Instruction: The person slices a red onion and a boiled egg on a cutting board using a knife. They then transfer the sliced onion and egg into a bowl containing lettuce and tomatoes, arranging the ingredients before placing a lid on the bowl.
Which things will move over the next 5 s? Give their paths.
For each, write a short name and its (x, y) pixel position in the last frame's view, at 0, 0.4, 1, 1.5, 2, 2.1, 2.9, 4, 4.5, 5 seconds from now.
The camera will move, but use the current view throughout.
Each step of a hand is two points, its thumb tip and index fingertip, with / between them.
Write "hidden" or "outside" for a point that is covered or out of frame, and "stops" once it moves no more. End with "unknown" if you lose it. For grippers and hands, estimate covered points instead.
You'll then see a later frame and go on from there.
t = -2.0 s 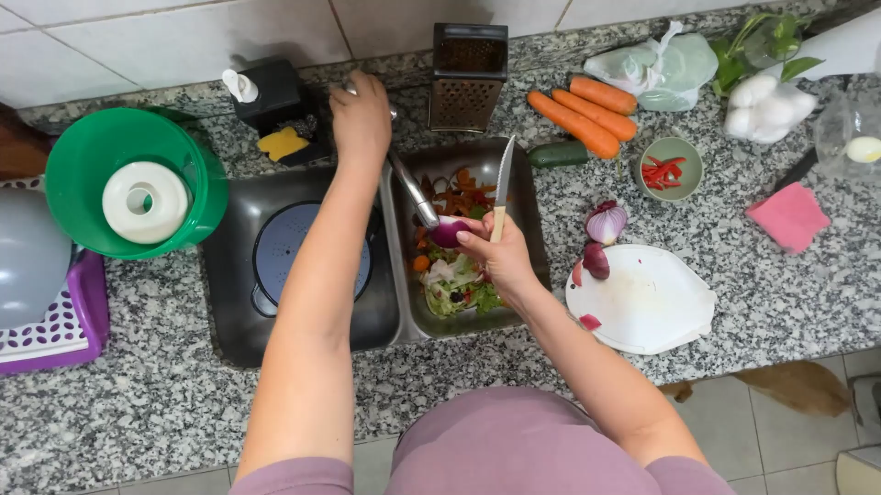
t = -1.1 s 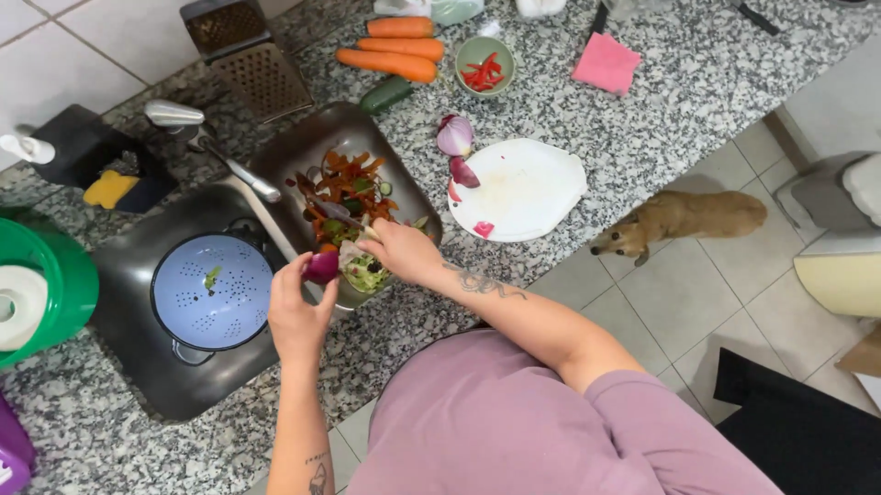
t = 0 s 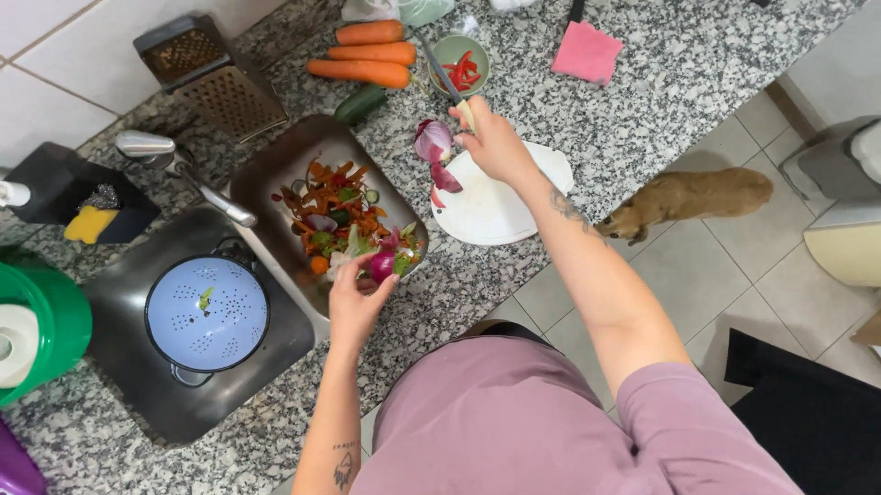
knife with cream handle: (450, 87) (568, 117) (539, 212) (528, 218) (524, 214) (520, 206) (512, 183) (509, 177) (516, 195) (518, 180)
peeled red onion half: (380, 265) (505, 205) (507, 198) (506, 202) (503, 201) (502, 201) (494, 178) (493, 170) stops
left hand: (399, 276)/(375, 256) (513, 213)/(505, 191) (510, 217)/(507, 181) (511, 217)/(506, 190) (509, 218)/(503, 191) (508, 218)/(503, 191) (499, 195)/(490, 168) (498, 187)/(487, 163) (499, 185)/(497, 160) (497, 190)/(487, 162)
right hand: (450, 140)/(461, 127) (544, 145)/(566, 154) (548, 241)/(547, 221) (535, 248)/(531, 227) (533, 244)/(526, 223) (529, 236)/(523, 216) (521, 209)/(521, 208) (519, 199)/(519, 198) (526, 214)/(527, 212) (529, 207)/(527, 201)

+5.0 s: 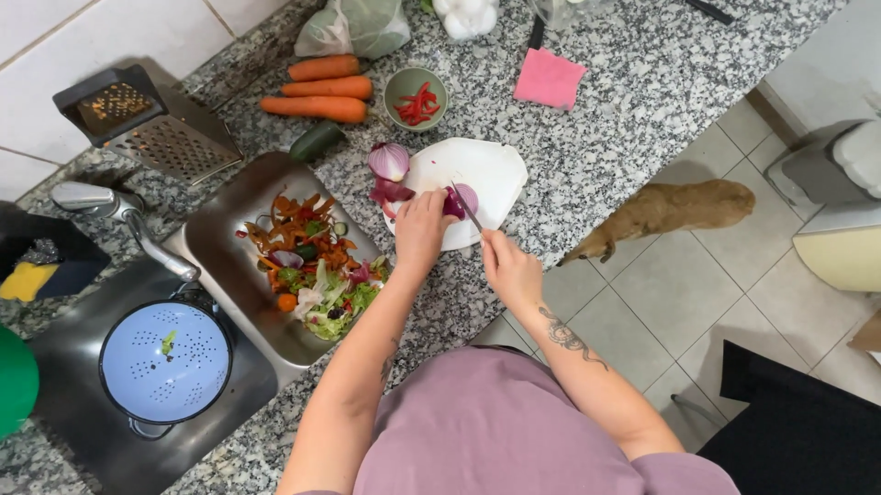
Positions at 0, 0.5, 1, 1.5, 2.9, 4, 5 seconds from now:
right hand: (484, 243)/(483, 237) (479, 243)/(478, 237) (475, 238)/(476, 234) (474, 242)/(475, 240) (476, 243)/(476, 236) (462, 237)/(462, 235) (479, 245)/(478, 239)

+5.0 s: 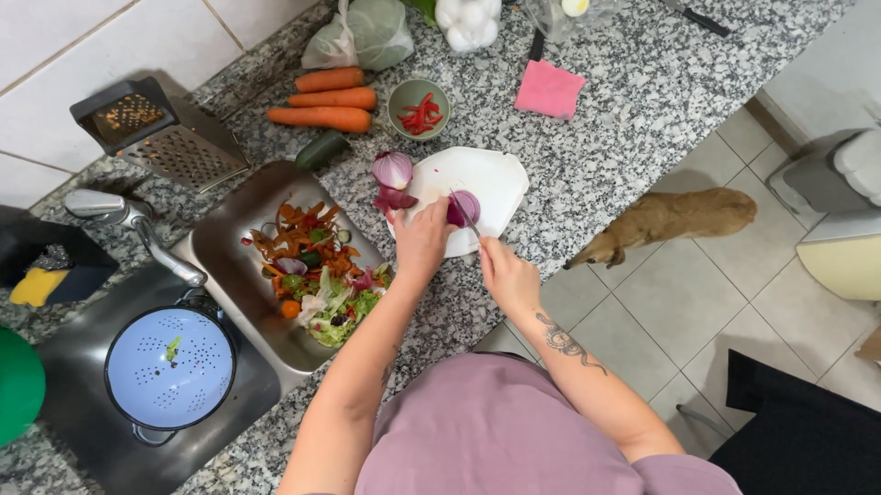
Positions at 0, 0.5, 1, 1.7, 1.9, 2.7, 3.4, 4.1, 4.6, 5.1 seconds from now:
knife with cream handle: (469, 224) (466, 220) (456, 211) (472, 235) (470, 232) (469, 224) (459, 216) (468, 233) stops
right hand: (481, 252)/(480, 245) (477, 247)/(476, 241) (466, 236)/(466, 233) (479, 257)/(479, 250) (478, 249)/(481, 246) (479, 253)/(478, 246) (467, 243)/(468, 241) (473, 253)/(476, 250) stops

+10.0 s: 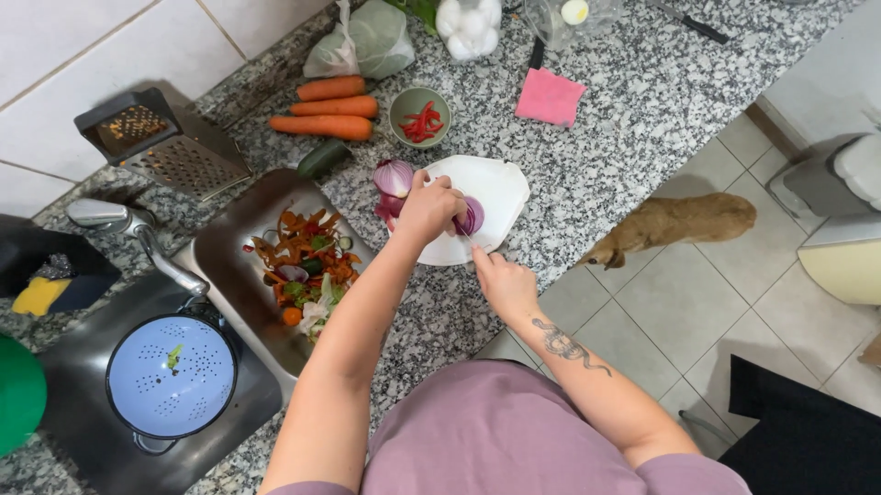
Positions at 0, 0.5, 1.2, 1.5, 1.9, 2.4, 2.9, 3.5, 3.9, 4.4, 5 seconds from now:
right hand: (480, 267)/(476, 251) (483, 270)/(478, 252) (477, 264)/(471, 253) (489, 276)/(489, 265) (485, 272)/(489, 268) (489, 275)/(484, 262) (477, 265)/(472, 252) (474, 261)/(470, 247) (472, 259)/(468, 246) (488, 281)/(482, 265) (481, 257)/(479, 250)

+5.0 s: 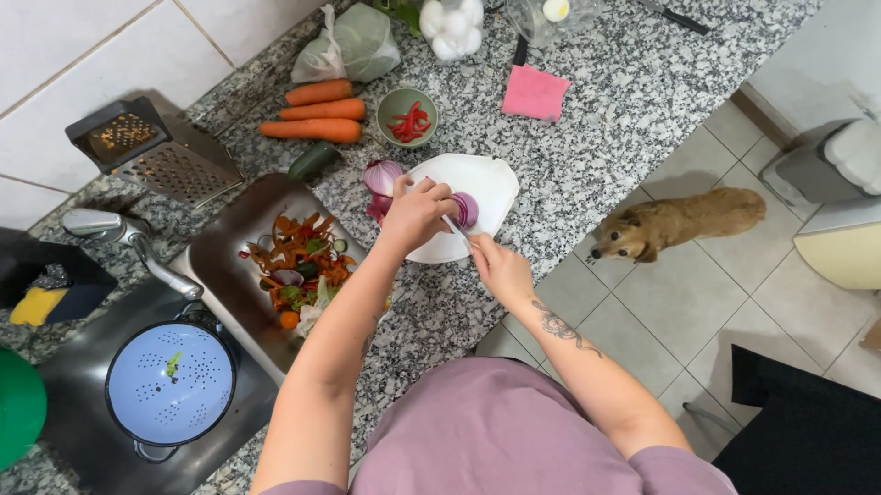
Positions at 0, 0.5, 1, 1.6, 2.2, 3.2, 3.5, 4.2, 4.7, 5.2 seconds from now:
right hand: (473, 251)/(472, 245) (477, 266)/(473, 259) (473, 270)/(467, 255) (475, 269)/(468, 253) (475, 265)/(468, 253) (472, 263)/(464, 249) (473, 264)/(465, 250) (469, 265)/(461, 249) (484, 269)/(479, 255) (484, 263)/(482, 259)

